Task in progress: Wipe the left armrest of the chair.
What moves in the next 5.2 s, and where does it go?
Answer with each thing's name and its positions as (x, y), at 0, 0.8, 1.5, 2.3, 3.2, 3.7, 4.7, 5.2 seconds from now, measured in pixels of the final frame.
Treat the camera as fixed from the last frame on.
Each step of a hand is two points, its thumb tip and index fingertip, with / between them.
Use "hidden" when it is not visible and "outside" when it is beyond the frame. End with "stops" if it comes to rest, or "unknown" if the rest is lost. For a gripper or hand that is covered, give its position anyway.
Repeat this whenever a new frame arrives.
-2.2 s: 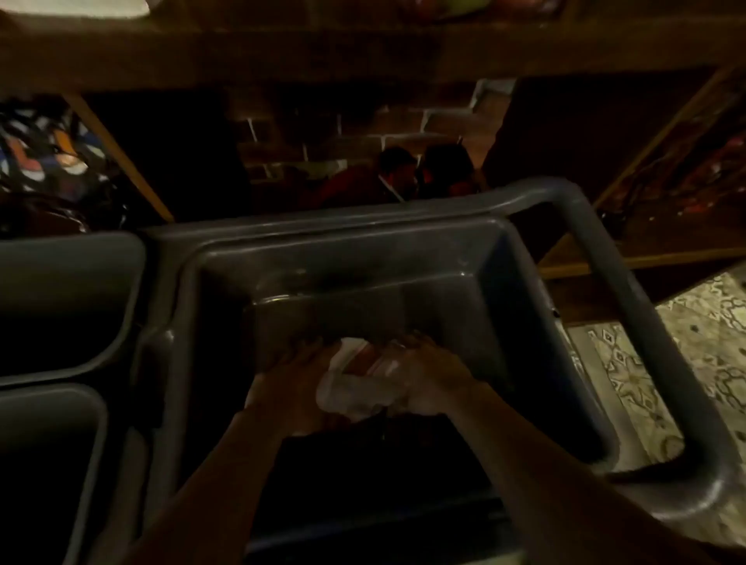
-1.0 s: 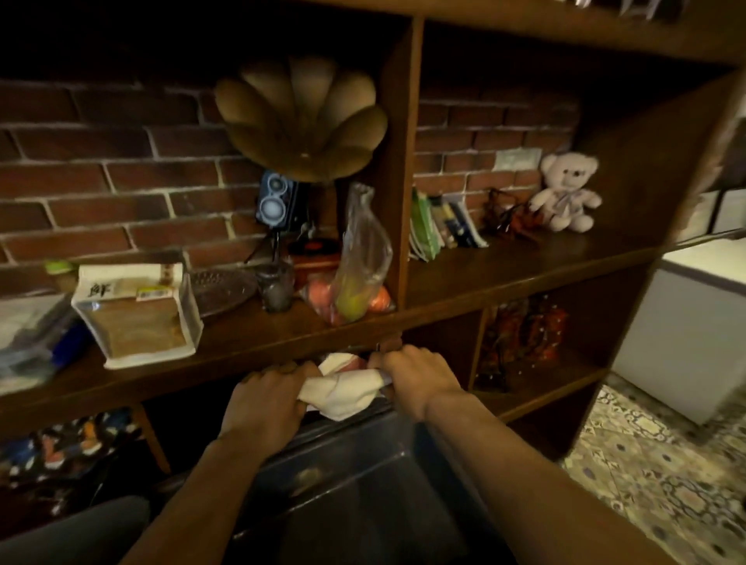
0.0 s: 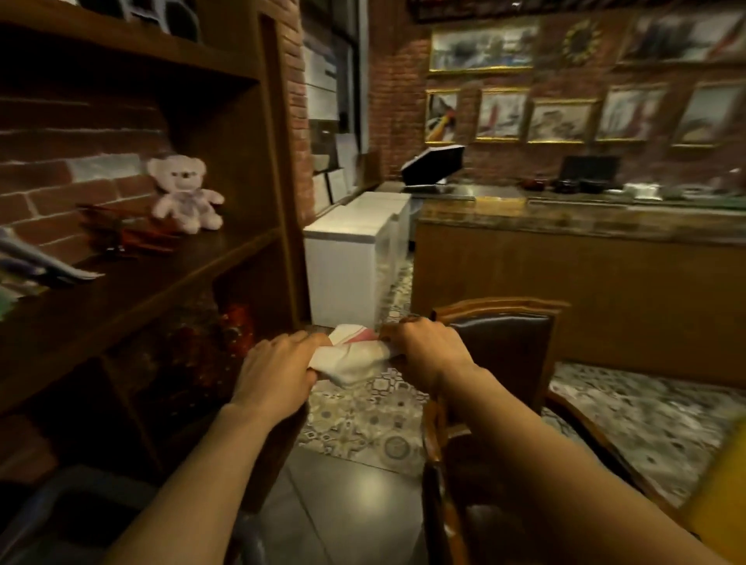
white cloth with pink stripes: (350, 355) (459, 415) (451, 501) outside (450, 536) (498, 465) (417, 419) (423, 441)
left hand: (322, 368)/(335, 339) (430, 425)/(444, 395) (429, 513)/(442, 479) (454, 494)/(459, 478) (453, 489)/(459, 472) (455, 491)/(458, 471) (458, 506)/(459, 479) (463, 504)/(459, 473)
right hand: (387, 355)/(374, 334) (484, 424)/(476, 399) (450, 521)/(447, 485) outside (457, 557)/(454, 540) (515, 472)/(521, 472) (428, 422)/(420, 410) (439, 446)/(425, 432)

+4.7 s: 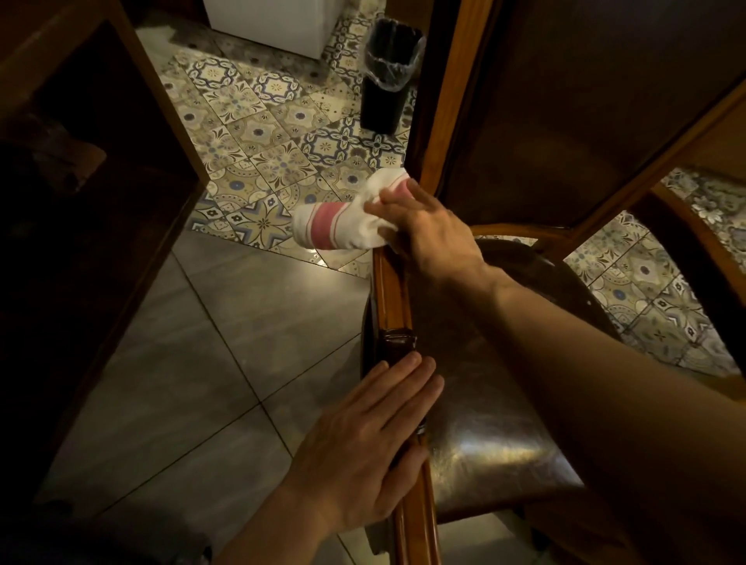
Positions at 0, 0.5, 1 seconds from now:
white cloth with pink stripes: (356, 218) (361, 280) (355, 306)
left hand: (426, 440)/(438, 374) (441, 446)/(443, 367) (438, 460)/(441, 382)
right hand: (382, 226)/(367, 197) (401, 296)/(370, 258) (399, 316)/(365, 280)

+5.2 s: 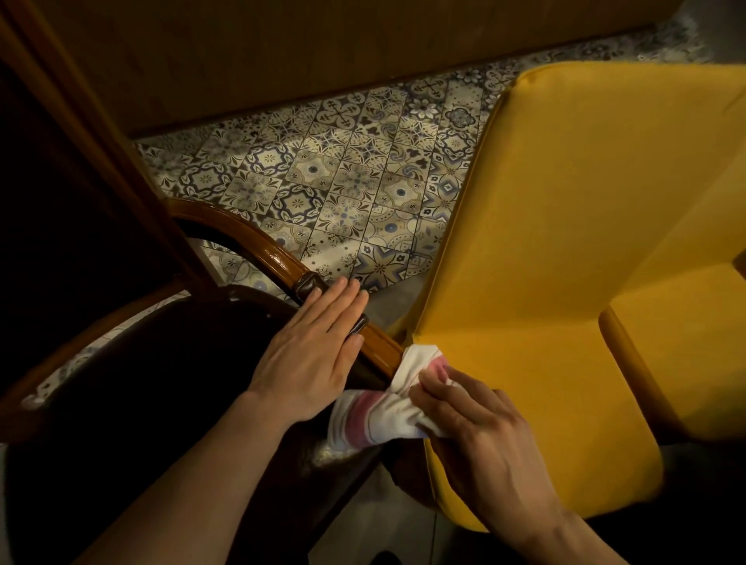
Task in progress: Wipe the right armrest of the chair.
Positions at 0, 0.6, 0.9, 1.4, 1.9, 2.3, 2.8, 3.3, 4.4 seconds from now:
white cloth with pink stripes: (390, 404) (367, 352) (394, 408) (375, 171) (248, 269) (195, 234) (255, 282) (312, 287) hidden
left hand: (358, 330)/(362, 287) (354, 323)/(362, 286) (354, 325)/(360, 285) (358, 327)/(359, 285) (357, 328)/(360, 289) (353, 332)/(357, 304) (359, 324)/(358, 290) (327, 317)/(315, 314) unknown
right hand: (424, 441)/(410, 394) (379, 388)/(366, 351) (437, 439)/(421, 399) (409, 183)/(408, 165) (268, 257)/(244, 246) (219, 220)/(216, 214) (276, 272)/(257, 257) (326, 288)/(313, 274) unknown

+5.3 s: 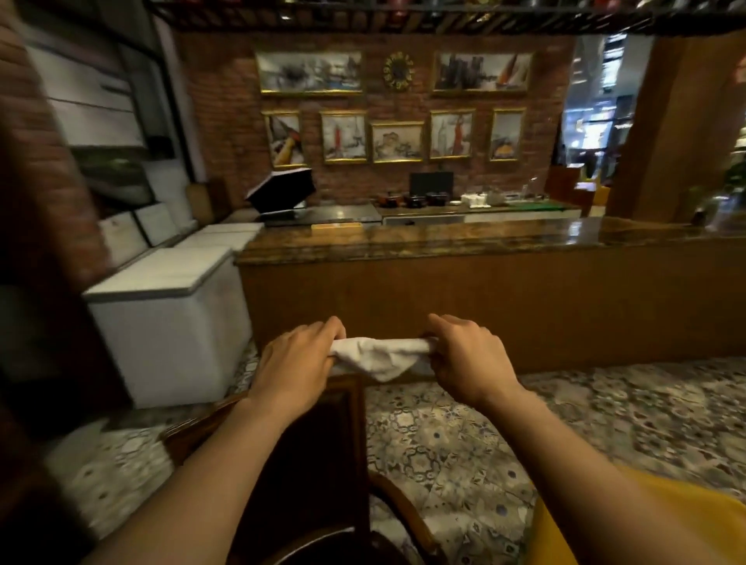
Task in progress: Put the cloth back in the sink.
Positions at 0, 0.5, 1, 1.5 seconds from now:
white cloth with pink stripes: (382, 355) outside hidden hidden
left hand: (334, 355)/(341, 343) outside unknown
right hand: (424, 355)/(420, 338) outside unknown

